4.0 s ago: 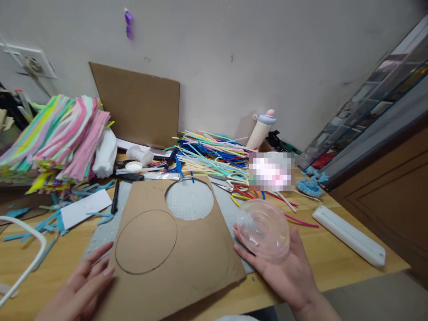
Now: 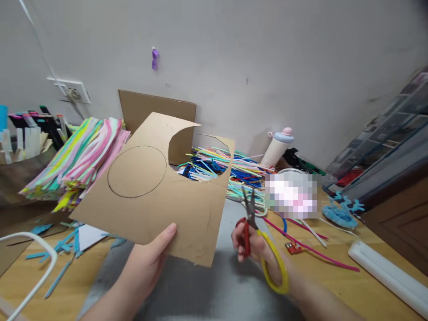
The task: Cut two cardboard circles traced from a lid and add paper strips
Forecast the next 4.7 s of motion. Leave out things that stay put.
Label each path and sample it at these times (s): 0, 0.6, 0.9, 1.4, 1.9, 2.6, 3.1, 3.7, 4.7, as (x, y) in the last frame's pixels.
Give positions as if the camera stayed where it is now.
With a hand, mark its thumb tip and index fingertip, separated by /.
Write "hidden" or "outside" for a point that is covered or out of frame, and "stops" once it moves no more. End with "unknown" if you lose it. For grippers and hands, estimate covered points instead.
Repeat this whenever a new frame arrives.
cardboard sheet with traced circles: (164, 196) (167, 193) (167, 196) (173, 206) (179, 215) (184, 216) (196, 226) (208, 241) (193, 262)
red and yellow scissors: (255, 234) (246, 254) (247, 251) (246, 253) (245, 251) (250, 242) (254, 236) (251, 234) (236, 217)
left hand: (174, 224)/(161, 200) (186, 238)/(174, 216) (182, 236)/(173, 216) (186, 238)/(176, 215) (184, 239)/(180, 217) (188, 252)/(190, 240) (197, 266)/(205, 251) (207, 289)/(217, 263) (177, 228)/(182, 217)
right hand: (258, 238)/(239, 237) (248, 259)/(240, 273) (247, 256)/(245, 271) (247, 254)/(246, 275) (245, 250)/(246, 280) (250, 233)/(250, 264) (259, 232)/(243, 250) (254, 222)/(239, 248) (236, 198)/(229, 233)

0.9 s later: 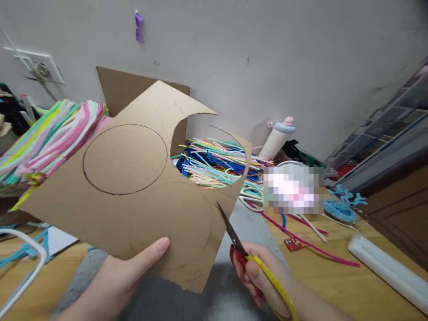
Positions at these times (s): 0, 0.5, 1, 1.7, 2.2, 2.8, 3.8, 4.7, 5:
cardboard sheet with traced circles: (150, 192) (158, 203) (165, 213) (171, 215) (186, 226) (199, 244) (179, 271) (172, 300) (164, 301)
red and yellow scissors: (245, 255) (244, 257) (242, 255) (249, 243) (253, 236) (250, 234) (233, 216) (233, 216) (240, 217)
left hand: (168, 239)/(158, 215) (171, 243)/(162, 213) (170, 244)/(168, 215) (174, 259)/(179, 242) (184, 278)/(195, 254) (196, 310)/(210, 270) (159, 231)/(169, 216) (162, 242)/(174, 229) (162, 243)/(173, 232)
right hand: (247, 264)/(242, 277) (246, 261)/(243, 282) (243, 254)/(244, 287) (249, 233)/(248, 269) (260, 233)/(239, 252) (254, 221)/(235, 250) (233, 193)/(225, 234) (225, 196)/(236, 231) (233, 196)/(236, 236)

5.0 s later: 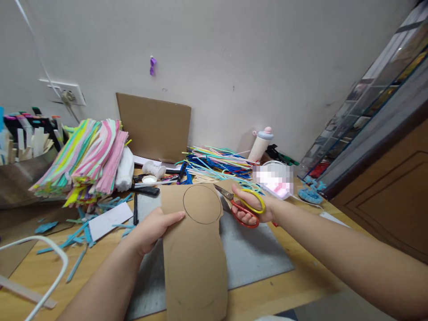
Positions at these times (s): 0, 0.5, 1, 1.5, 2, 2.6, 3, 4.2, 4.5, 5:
cardboard sheet with traced circles: (194, 248) (190, 249) (180, 253) (180, 251) (180, 252) (173, 254) (173, 253) (169, 259) (180, 246) (209, 216)
red and yellow scissors: (237, 199) (233, 204) (247, 214) (254, 211) (236, 211) (239, 209) (242, 211) (235, 211) (235, 207) (244, 196)
left hand: (189, 212)/(192, 210) (186, 213)/(188, 209) (182, 214)/(186, 212) (180, 212)/(183, 211) (182, 215)/(185, 214) (178, 213)/(182, 213) (175, 212)/(180, 213) (177, 218)/(184, 215) (172, 204)/(178, 204) (154, 187)/(171, 186)
right hand: (231, 185)/(236, 212) (229, 187)/(231, 220) (245, 200)/(243, 236) (250, 198)/(257, 235) (232, 196)/(239, 233) (236, 191)/(236, 228) (238, 194)/(236, 232) (222, 195)/(234, 219) (226, 189)/(226, 212) (237, 210)/(234, 206)

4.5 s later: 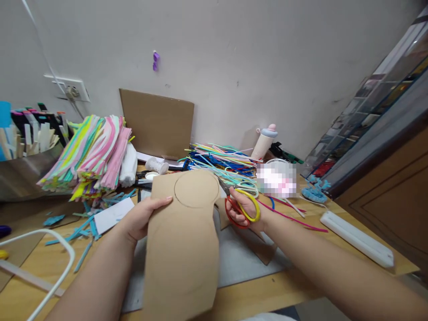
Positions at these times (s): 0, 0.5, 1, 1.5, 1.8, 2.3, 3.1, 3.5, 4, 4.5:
cardboard sheet with traced circles: (183, 241) (212, 212) (212, 187) (206, 180) (199, 185) (185, 179) (193, 182) (197, 184) (186, 202) (191, 213)
red and yellow scissors: (237, 203) (247, 193) (279, 177) (248, 199) (261, 200) (235, 238) (242, 230) (244, 227) (239, 238) (236, 244)
left hand: (175, 199)/(180, 200) (157, 182)/(174, 182) (170, 191)/(178, 186) (174, 192)/(185, 185) (184, 196)/(186, 191) (181, 198)/(177, 187) (190, 202)/(189, 195) (193, 202)/(191, 195) (181, 193)/(185, 192) (188, 200)/(189, 198)
right hand: (229, 186)/(228, 208) (239, 207)/(236, 203) (271, 175)/(259, 183) (230, 207)/(229, 196) (254, 201)/(248, 201) (232, 255)/(224, 247) (237, 223)/(237, 246) (246, 220)/(233, 243) (231, 233)/(238, 253) (234, 231)/(233, 266)

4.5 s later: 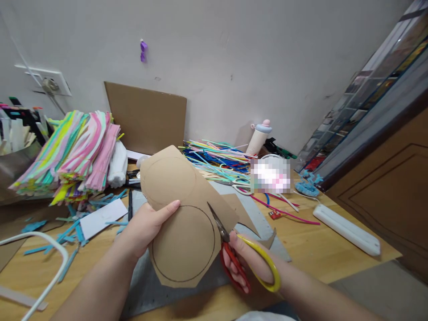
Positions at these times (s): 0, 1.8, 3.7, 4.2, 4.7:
cardboard sheet with traced circles: (184, 214) (174, 202) (179, 203) (185, 210) (196, 199)
red and yellow scissors: (232, 243) (294, 160) hidden hidden (236, 185)
left hand: (181, 200)/(182, 198) (172, 191)/(169, 190) (176, 194)/(172, 195) (179, 196)/(179, 196) (165, 188)/(182, 191)
right hand: (229, 230)/(228, 266) (290, 160)/(292, 154) unknown

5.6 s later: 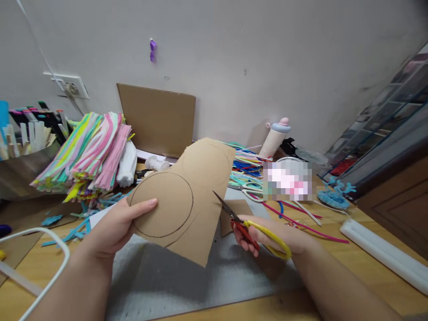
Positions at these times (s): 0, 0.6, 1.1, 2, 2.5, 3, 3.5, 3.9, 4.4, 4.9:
cardboard sheet with traced circles: (191, 198) (182, 220) (187, 185) (195, 193) (200, 190) (190, 210) (162, 178) (179, 182) (187, 177) (187, 188)
red and yellow scissors: (246, 226) (248, 239) (234, 230) (226, 241) (228, 236) (236, 237) (231, 242) (225, 241) (231, 223) (230, 229)
left hand: (159, 199)/(163, 186) (152, 212)/(161, 201) (118, 176)/(150, 180) (187, 213)/(186, 239) (181, 213)/(187, 235) (161, 199)/(163, 184) (139, 186)/(140, 184) (168, 200)/(168, 195) (170, 200)/(177, 193) (178, 202)/(177, 197)
right hand: (251, 231)/(245, 242) (253, 252)/(252, 256) (224, 232)/(240, 246) (221, 238)/(230, 267) (226, 231)/(232, 261) (230, 243)/(242, 257) (239, 239)/(228, 264) (223, 230)/(217, 260) (224, 221)/(228, 235) (225, 228)/(224, 245)

